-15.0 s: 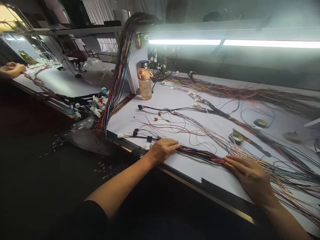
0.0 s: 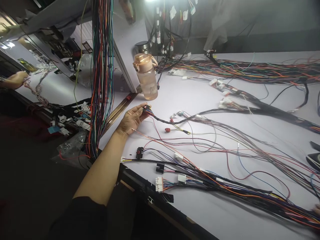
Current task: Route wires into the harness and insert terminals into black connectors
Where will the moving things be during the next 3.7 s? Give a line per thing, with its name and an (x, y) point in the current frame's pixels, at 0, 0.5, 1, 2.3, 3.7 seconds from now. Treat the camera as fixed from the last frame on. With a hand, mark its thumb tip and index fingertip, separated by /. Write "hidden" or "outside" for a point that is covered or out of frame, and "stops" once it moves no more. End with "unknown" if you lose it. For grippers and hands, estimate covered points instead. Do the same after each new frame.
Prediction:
left hand: (143, 110)/(146, 104) (142, 110)/(144, 105) (148, 110)/(148, 108) (141, 162)/(143, 147) (139, 161)/(134, 146)

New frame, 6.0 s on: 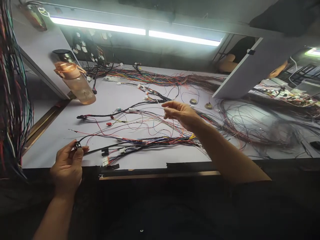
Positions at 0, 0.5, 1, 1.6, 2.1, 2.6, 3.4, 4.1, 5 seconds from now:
black multi-pin connector housing: hidden (78, 145) (61, 161) (55, 169) (58, 171) (62, 176) (66, 179) (69, 181) (75, 184)
thin black wire: (163, 107) (192, 66) (111, 142) (61, 171) (75, 176) (75, 178) (78, 180) (78, 183) (85, 185)
right hand: (164, 110)/(162, 107) (176, 30)/(166, 44) (108, 141)/(116, 146) (59, 187)/(58, 177) (76, 175)/(75, 178) (78, 176)/(78, 180) (79, 179)/(82, 183) (80, 180)/(86, 184) (87, 185)/(89, 186)

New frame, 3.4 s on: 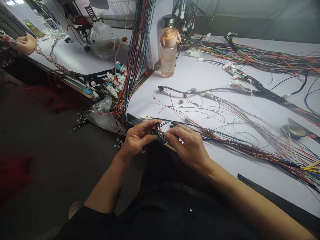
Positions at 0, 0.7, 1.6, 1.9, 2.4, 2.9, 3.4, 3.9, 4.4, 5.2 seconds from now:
black multi-pin connector housing: (157, 129) (159, 132) (162, 136) (162, 135) (162, 136) (153, 118) (150, 103) (145, 102) stops
thin black wire: (165, 134) (166, 136) (166, 141) (168, 139) (167, 139) hidden hidden hidden hidden hidden
thin red wire: hidden hidden hidden hidden hidden (167, 103) (167, 103) (167, 103) (186, 103) (170, 63)
left hand: (156, 138)/(157, 121) (159, 140)/(161, 123) (162, 144)/(169, 130) (161, 142)/(166, 128) (160, 143)/(165, 129) (153, 125)/(155, 113) (146, 103)/(145, 97) (142, 103)/(142, 97) stops
right hand: (167, 134)/(166, 138) (169, 136)/(169, 141) (169, 142)/(167, 143) (171, 140)/(169, 141) (168, 142)/(167, 142) (174, 127)/(184, 106) (182, 126)/(187, 131) (204, 121)/(197, 120) (189, 106)/(190, 109) (179, 55)/(183, 65)

